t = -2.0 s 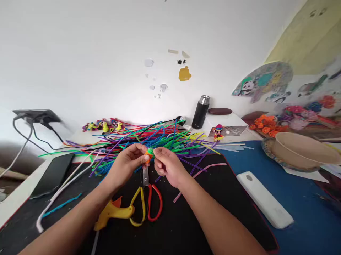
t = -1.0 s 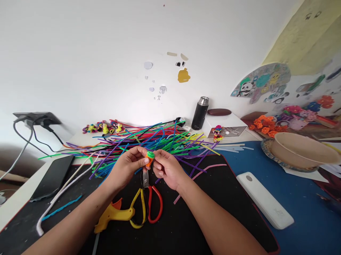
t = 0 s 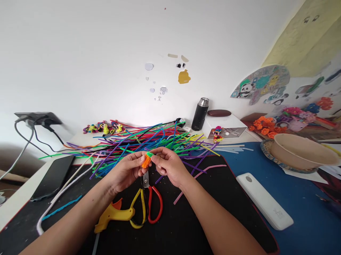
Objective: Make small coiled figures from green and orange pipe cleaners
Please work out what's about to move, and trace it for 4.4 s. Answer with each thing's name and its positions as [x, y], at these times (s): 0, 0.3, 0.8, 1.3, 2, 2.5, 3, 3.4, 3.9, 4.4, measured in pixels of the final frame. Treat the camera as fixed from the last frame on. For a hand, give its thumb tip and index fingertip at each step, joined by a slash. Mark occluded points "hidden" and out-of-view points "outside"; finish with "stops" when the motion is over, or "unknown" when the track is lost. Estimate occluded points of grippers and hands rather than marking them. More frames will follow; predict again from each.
green and orange coiled pipe cleaner figure: [147, 159] [147, 162] [148, 156] [149, 155] [150, 154] [150, 153] [151, 153] [150, 153] [150, 156] [151, 154]
right hand: [150, 156]/[150, 154] [149, 159]/[151, 158] [153, 151]/[151, 152] [152, 152]/[154, 157] [152, 153]/[154, 156] [152, 154]/[154, 156] [155, 149]/[156, 157] [152, 152]/[154, 156] [154, 151]/[155, 158] [155, 149]/[156, 158]

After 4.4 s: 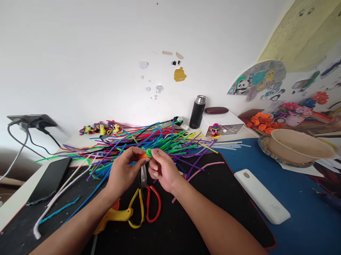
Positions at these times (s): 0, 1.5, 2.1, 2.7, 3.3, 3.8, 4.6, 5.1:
left hand: [147, 158]/[143, 156] [152, 161]/[146, 148] [148, 157]/[147, 151] [148, 158]/[145, 153] [146, 157]/[142, 154] stops
right hand: [151, 149]/[153, 157] [156, 145]/[152, 154] [149, 150]/[152, 156] [149, 150]/[151, 156] [145, 154]/[148, 154] stops

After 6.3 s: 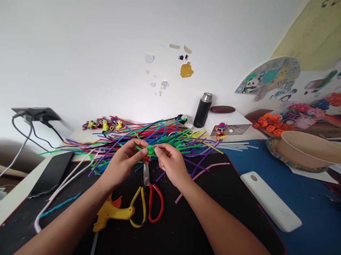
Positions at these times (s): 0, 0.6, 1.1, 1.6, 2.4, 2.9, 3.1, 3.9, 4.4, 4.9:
left hand: [149, 149]/[147, 146] [151, 150]/[148, 147] [152, 152]/[149, 150] [153, 151]/[149, 150] [150, 150]/[150, 148] [151, 150]/[152, 147] [148, 149]/[150, 147] [146, 146]/[146, 145] [144, 144]/[146, 143] [149, 147]/[149, 146]
right hand: [154, 146]/[153, 150] [151, 148]/[152, 152] [149, 150]/[152, 152] [150, 150]/[151, 152] [149, 153]/[149, 152] [149, 153]/[151, 153] [150, 151]/[149, 151] [151, 149]/[149, 154] [150, 149]/[149, 154] [149, 153]/[149, 156]

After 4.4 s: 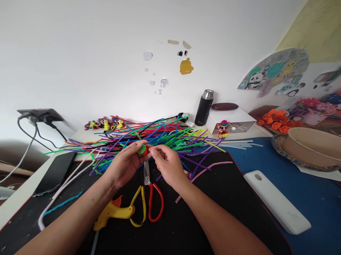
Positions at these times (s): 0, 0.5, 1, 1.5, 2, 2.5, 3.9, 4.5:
left hand: [144, 143]/[146, 142] [148, 146]/[148, 145] [153, 152]/[156, 147] [156, 155]/[156, 144] [154, 156]/[151, 139] [154, 154]/[151, 144] [150, 152]/[147, 146] [154, 154]/[150, 148]

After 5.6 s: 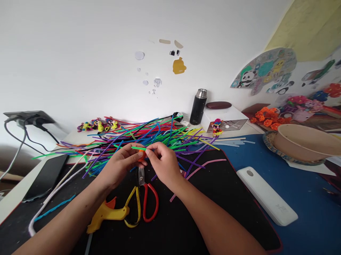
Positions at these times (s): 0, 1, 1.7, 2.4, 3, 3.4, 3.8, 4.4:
green and orange coiled pipe cleaner figure: [143, 151] [142, 151] [143, 152] [141, 152] [121, 138] [113, 136] [108, 136] [102, 134]
left hand: [146, 153]/[145, 150] [142, 149]/[141, 148] [143, 151]/[141, 149] [143, 149]/[140, 150] [120, 136]/[119, 133] [114, 132]/[113, 131] [109, 131]/[110, 132] [99, 129]/[105, 129]
right hand: [147, 150]/[147, 152] [147, 147]/[150, 149] [148, 146]/[150, 149] [147, 146]/[150, 149] [142, 152]/[144, 157] [99, 237]/[113, 202] [92, 240]/[112, 207] [100, 238]/[111, 210]

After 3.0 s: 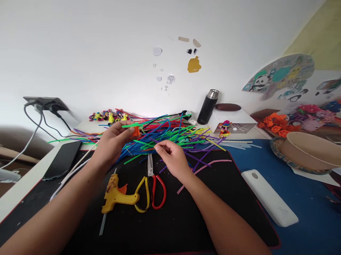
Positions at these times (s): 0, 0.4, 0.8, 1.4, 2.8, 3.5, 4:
green and orange coiled pipe cleaner figure: [136, 130] [130, 127] [127, 127] [122, 125] [132, 128] [142, 135] [144, 136]
yellow hot glue gun: [114, 196] [112, 196] [112, 195] [114, 195] [158, 143] [165, 141] [165, 141]
left hand: [137, 128]/[134, 126] [133, 125]/[130, 124] [129, 123]/[128, 124] [122, 120]/[124, 120] [134, 126]/[134, 125] [144, 133]/[141, 131] [145, 134]/[143, 132]
right hand: [155, 146]/[155, 151] [113, 218]/[124, 189] [107, 220]/[122, 193] [112, 219]/[121, 196] [151, 147]/[148, 155] [157, 142]/[156, 157] [156, 142]/[158, 157]

